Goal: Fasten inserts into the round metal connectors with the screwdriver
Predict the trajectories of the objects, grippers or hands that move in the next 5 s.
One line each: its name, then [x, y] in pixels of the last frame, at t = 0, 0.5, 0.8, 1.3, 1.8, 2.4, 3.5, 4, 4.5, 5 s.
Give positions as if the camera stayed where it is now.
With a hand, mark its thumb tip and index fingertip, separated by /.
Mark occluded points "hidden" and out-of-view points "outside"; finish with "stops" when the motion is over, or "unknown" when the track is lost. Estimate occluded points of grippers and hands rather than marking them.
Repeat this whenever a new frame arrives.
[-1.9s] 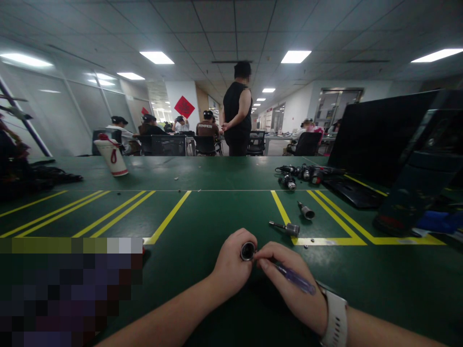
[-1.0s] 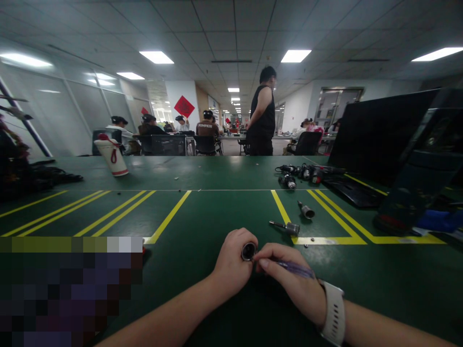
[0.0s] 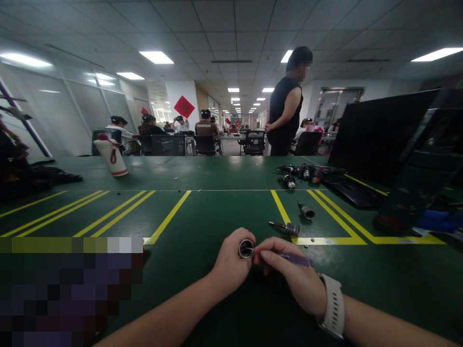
purple-handled screwdriver: [288, 257] [289, 265] [290, 267] [289, 258] [289, 261] [289, 258] [288, 254] [288, 258] [289, 255] [289, 255]

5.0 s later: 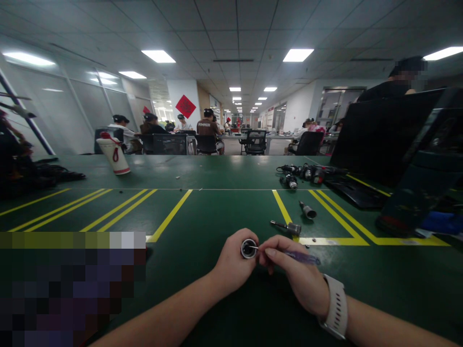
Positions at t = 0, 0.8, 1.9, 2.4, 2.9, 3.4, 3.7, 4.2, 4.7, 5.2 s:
purple-handled screwdriver: [292, 254] [294, 274] [282, 278] [274, 289] [337, 217] [337, 223] [334, 223] [299, 239] [270, 289] [253, 343]
round metal connector: [249, 249] [243, 242] [252, 252] [253, 251] [328, 207] [328, 217] [330, 219] [335, 222] stops
round metal connector: [291, 228] [291, 228] [291, 228] [291, 228] [291, 228] [297, 227] [296, 247] [266, 268] [216, 303] [210, 279]
left hand: [259, 256]/[258, 253] [261, 243]/[252, 244] [263, 259]/[268, 248] [262, 261]/[267, 248] [267, 249]/[268, 227] [301, 235]/[300, 224] [300, 259]/[300, 243] [283, 337]/[296, 332] outside/[272, 346] [205, 283]/[218, 266]
right hand: [265, 250]/[259, 254] [266, 258]/[258, 262] [251, 286]/[255, 260] [270, 287]/[249, 263] [324, 212]/[324, 201] [326, 212]/[327, 206] [321, 218]/[317, 212] [288, 238]/[283, 232] [254, 289]/[247, 277] outside/[221, 325]

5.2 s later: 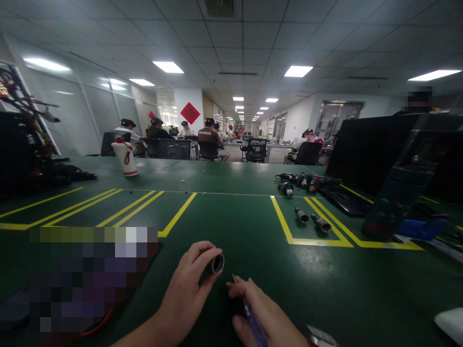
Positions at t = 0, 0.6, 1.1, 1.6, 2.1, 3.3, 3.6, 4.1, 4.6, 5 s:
purple-handled screwdriver: [250, 313] [281, 263] [272, 262] [265, 269] [312, 308] [270, 322] [267, 325] [272, 329] [270, 330] [269, 332]
round metal connector: [216, 263] [215, 263] [225, 268] [227, 270] [224, 265] [233, 278] [234, 280] [232, 278] [233, 283] [232, 284]
tiny black insert: [298, 244] [298, 244] [298, 244] [298, 244] [251, 307] hidden hidden hidden hidden hidden
left hand: [212, 267]/[223, 253] [217, 270]/[224, 254] [226, 277]/[232, 261] [230, 278]/[234, 258] [226, 271]/[227, 250] [236, 285]/[238, 259] [239, 286]/[239, 260] [237, 285]/[236, 260] stops
right hand: [238, 330]/[225, 299] [258, 253]/[252, 272] [255, 254]/[262, 286] [246, 273]/[255, 307] [282, 295]/[278, 320] [250, 314]/[243, 294] [248, 319]/[239, 295] [251, 318]/[243, 298] [251, 320]/[242, 298] [250, 323]/[239, 299]

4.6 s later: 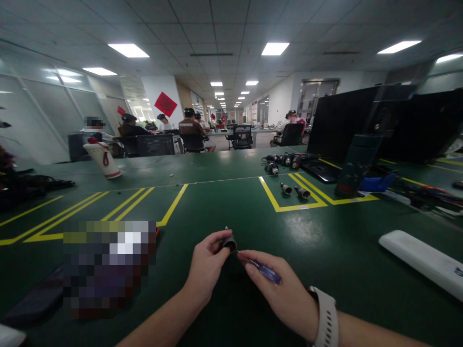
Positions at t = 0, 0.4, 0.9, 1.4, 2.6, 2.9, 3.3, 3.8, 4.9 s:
purple-handled screwdriver: [262, 269] [261, 270] [261, 273] [284, 254] [278, 262] [274, 259] [279, 258] [279, 254] [279, 258]
round metal connector: [230, 246] [230, 246] [230, 246] [232, 246] [231, 243] [231, 245] [235, 250] [239, 255] [240, 255]
tiny black insert: hidden hidden hidden [250, 264] [242, 256] [243, 257] [252, 266] hidden [248, 265]
left hand: [232, 247]/[232, 232] [232, 246]/[233, 232] [232, 247]/[234, 234] [233, 248]/[235, 233] [232, 247]/[233, 230] [232, 247]/[234, 230] [235, 252]/[236, 233] [239, 255]/[242, 239] [241, 259]/[239, 239]
right hand: [247, 265]/[239, 254] [246, 267]/[237, 255] [247, 268]/[236, 257] [264, 243]/[263, 263] [259, 251]/[253, 264] [257, 251]/[252, 264] [261, 250]/[260, 271] [260, 247]/[258, 263] [259, 252]/[257, 270]

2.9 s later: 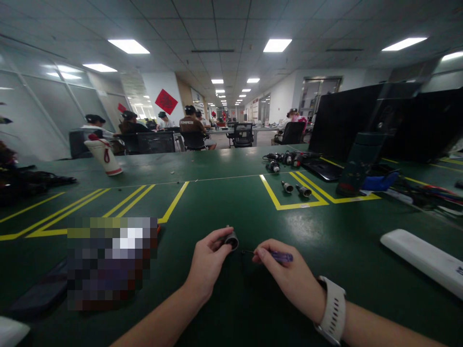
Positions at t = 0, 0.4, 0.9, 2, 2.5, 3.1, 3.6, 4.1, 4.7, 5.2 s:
purple-handled screwdriver: [275, 256] [280, 255] [280, 251] [280, 256] [283, 247] [284, 245] [283, 264] [278, 278] stops
round metal connector: [231, 242] [235, 247] [239, 252] [240, 252] [237, 250] [232, 245] [236, 249] [241, 254] stops
tiny black insert: [244, 254] [252, 263] hidden [248, 262] [243, 257] hidden hidden hidden hidden hidden
left hand: [233, 244]/[234, 227] [235, 249]/[237, 231] [239, 252]/[242, 236] [241, 256]/[239, 237] [236, 252]/[236, 235] [230, 249]/[231, 232] [242, 253]/[237, 233] [247, 261]/[243, 239] [246, 257]/[240, 236] [246, 257]/[241, 236]
right hand: [258, 248]/[253, 261] [262, 247]/[261, 268] [261, 244]/[258, 260] [259, 249]/[257, 267] [264, 238]/[261, 252] [265, 236]/[260, 250] [261, 252]/[253, 264] [257, 269]/[246, 275] [259, 267]/[251, 278] [260, 268]/[255, 280]

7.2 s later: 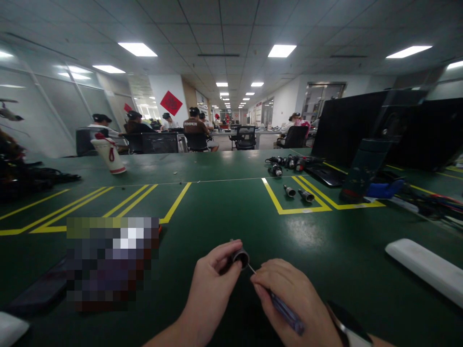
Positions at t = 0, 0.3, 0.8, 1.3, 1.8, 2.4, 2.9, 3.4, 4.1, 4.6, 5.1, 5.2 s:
purple-handled screwdriver: [279, 303] [275, 305] [282, 262] [279, 288] [278, 273] [279, 289] [278, 303] [277, 311] [252, 325] [281, 288] [301, 264] [304, 260]
round metal connector: [241, 258] [237, 256] [236, 256] [239, 256] [238, 253] [234, 254] stops
left hand: [245, 259]/[244, 243] [242, 257]/[239, 241] [238, 256]/[238, 239] [241, 258]/[240, 240] [239, 258]/[239, 239] [240, 259]/[237, 240] [240, 257]/[237, 243] [240, 256]/[239, 243] [238, 253]/[236, 242] [236, 250]/[234, 240] [237, 251]/[237, 240] [238, 252]/[238, 240]
right hand: [262, 289]/[250, 293] [260, 291]/[242, 286] [263, 254]/[253, 261] [259, 276]/[247, 275] [257, 266]/[248, 272] [260, 281]/[245, 278] [261, 289]/[243, 283] [260, 291]/[240, 290] [255, 344]/outside unknown

